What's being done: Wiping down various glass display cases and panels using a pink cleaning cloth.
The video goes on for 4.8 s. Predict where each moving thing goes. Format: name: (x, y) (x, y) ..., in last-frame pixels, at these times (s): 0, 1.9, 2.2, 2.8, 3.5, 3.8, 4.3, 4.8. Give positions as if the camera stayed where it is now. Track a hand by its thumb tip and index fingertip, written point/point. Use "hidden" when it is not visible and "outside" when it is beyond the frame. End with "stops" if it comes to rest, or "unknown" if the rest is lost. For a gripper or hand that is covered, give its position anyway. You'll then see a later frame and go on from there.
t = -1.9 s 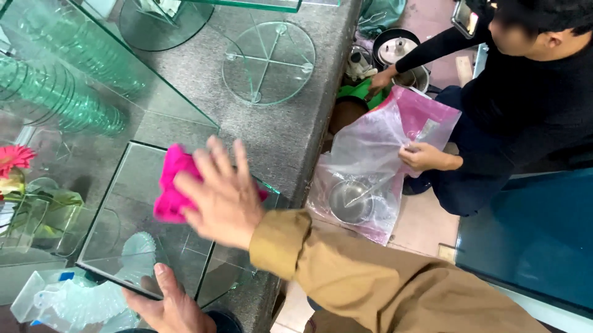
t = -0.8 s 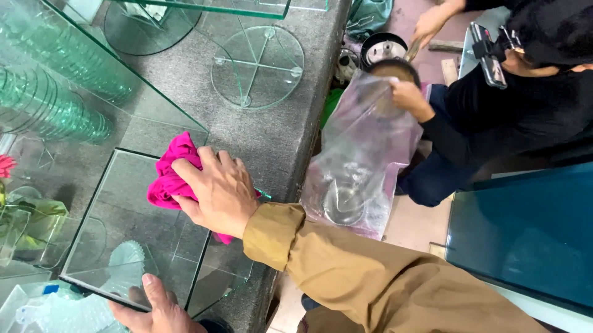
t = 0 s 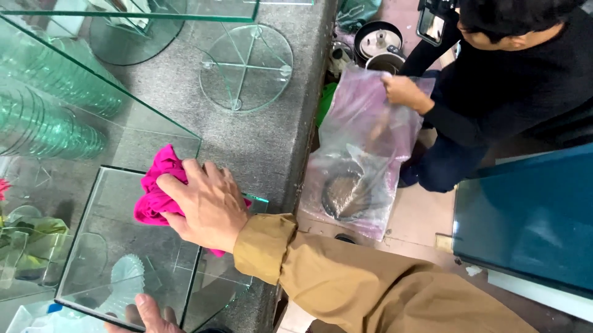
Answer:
pink cleaning cloth: (167, 191) (264, 182) (237, 195) (230, 196) (160, 179) (212, 191) (253, 202) (238, 201)
left hand: (137, 299)/(109, 323) (140, 292)/(106, 306) unknown
right hand: (165, 215)/(169, 186) (255, 185)/(245, 172) (229, 185)/(217, 187) (226, 189)/(221, 186) (127, 168)/(117, 175) (158, 178)/(163, 183) (219, 195)/(224, 199) (223, 180)/(226, 201)

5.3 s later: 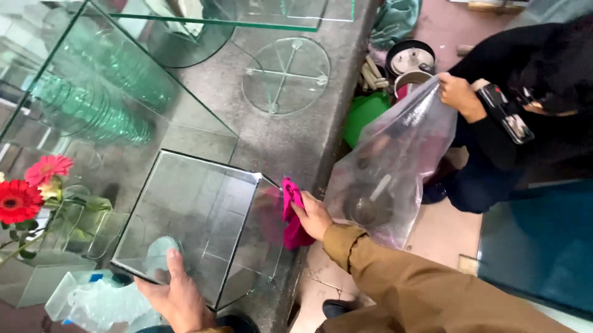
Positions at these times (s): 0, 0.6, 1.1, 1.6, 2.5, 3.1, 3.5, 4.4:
pink cleaning cloth: (293, 215) (315, 265) (253, 297) (220, 239) (192, 191) (192, 201) (189, 203) (188, 204)
left hand: (169, 253)/(140, 260) (173, 267)/(127, 290) (285, 327)/(279, 300) (181, 301)/(143, 290) (169, 251)/(119, 248) (178, 247)/(152, 230) stops
right hand: (293, 201)/(291, 198) (321, 252)/(316, 234) outside/(231, 292) (250, 258)/(216, 233) (199, 205)/(197, 189) (191, 234)/(190, 204) (190, 237)/(187, 205) (192, 243)/(186, 207)

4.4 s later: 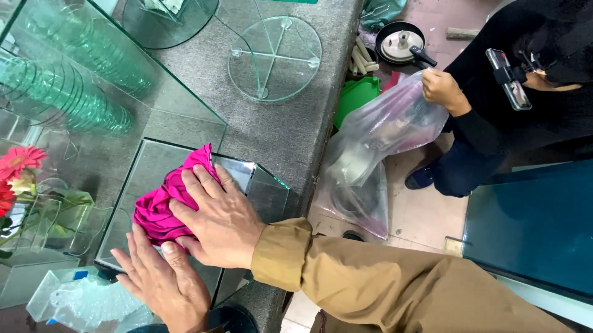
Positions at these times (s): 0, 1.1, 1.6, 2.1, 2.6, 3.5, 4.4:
pink cleaning cloth: (174, 199) (174, 197) (176, 197) (256, 166) (252, 165) (272, 174) (265, 173)
left hand: (165, 245)/(133, 227) (170, 237)/(138, 224) (172, 237)/(136, 224) (177, 238)/(132, 227) (139, 232)/(79, 255) (131, 235)/(96, 242) (131, 239)/(97, 246)
right hand: (181, 241)/(173, 202) (179, 239)/(173, 200) (182, 235)/(178, 206) (248, 150)/(239, 152) (232, 159)/(233, 158) (248, 172)/(240, 165) (255, 161)/(248, 156)

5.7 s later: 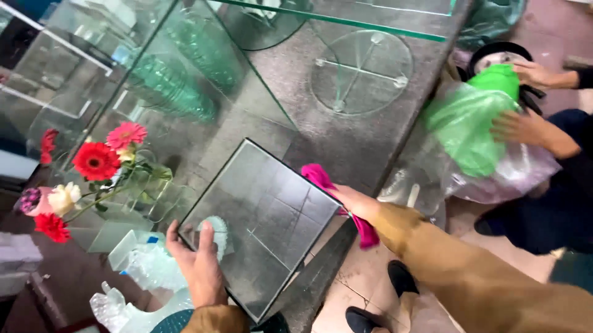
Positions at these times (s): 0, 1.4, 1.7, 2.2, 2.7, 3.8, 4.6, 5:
pink cleaning cloth: (339, 202) (304, 180) (330, 196) (348, 195) (344, 159) (246, 321) (237, 279) (203, 239)
left hand: (203, 225)/(177, 222) (200, 233)/(169, 228) (209, 226)/(177, 224) (210, 220)/(179, 222) (210, 218)/(175, 230) outside/(231, 306) (236, 285)/(217, 275) (205, 239)/(196, 227)
right hand: (320, 187)/(311, 184) (315, 181)/(302, 177) (314, 184)/(314, 178) (352, 192)/(348, 185) (366, 151)/(362, 150) (271, 330)/(254, 315) (298, 207)/(329, 171) (314, 199)/(328, 170)

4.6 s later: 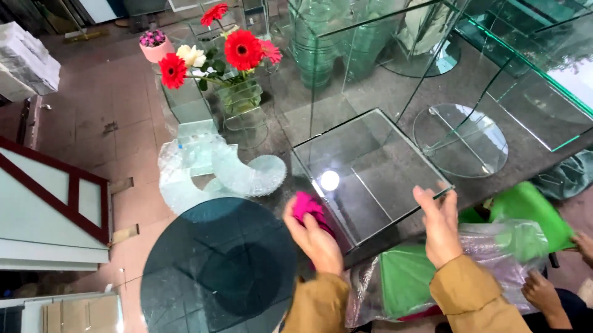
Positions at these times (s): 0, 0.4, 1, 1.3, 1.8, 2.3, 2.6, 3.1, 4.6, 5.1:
pink cleaning cloth: (310, 211) (285, 165) (302, 200) (298, 218) (294, 207) (294, 206) (314, 249) (384, 280) (410, 138) (433, 162)
left hand: (307, 215)/(295, 197) (288, 167)/(286, 153) (296, 199)/(291, 184) (305, 212)/(296, 200) (299, 208)/(293, 198) (301, 206)/(295, 196) (324, 252)/(316, 241) (405, 296)/(394, 283) (351, 183)/(302, 169) (348, 182)/(304, 168)
right hand: (418, 189)/(445, 183) (424, 194)/(433, 184) (430, 199)/(434, 189) (429, 199)/(431, 188) (426, 197)/(429, 187) (431, 198)/(432, 189) (426, 200)/(429, 190) (423, 276)/(416, 250) (398, 135)/(400, 139) (422, 162)/(431, 176)

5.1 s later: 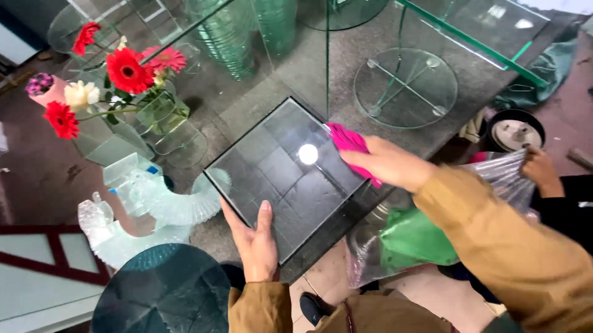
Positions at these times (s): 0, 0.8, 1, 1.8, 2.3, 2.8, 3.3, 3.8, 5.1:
pink cleaning cloth: (352, 151) (352, 185) (373, 217) (390, 281) (386, 280) (379, 281) (372, 287) (376, 287) (382, 294)
left hand: (263, 204)/(220, 198) (265, 207)/(222, 199) (262, 205)/(221, 199) (309, 208)/(271, 174) (314, 209)/(277, 174) (314, 208)/(278, 174) (313, 207)/(277, 175) (307, 205)/(273, 172) (314, 204)/(276, 172)
right hand: (340, 154)/(354, 166) (361, 199)/(353, 177) (376, 228)/(375, 208) (393, 273)/(393, 263) (388, 271)/(385, 261) (377, 273)/(376, 263) (369, 278)/(368, 273) (373, 279)/(370, 269) (380, 287)/(378, 282)

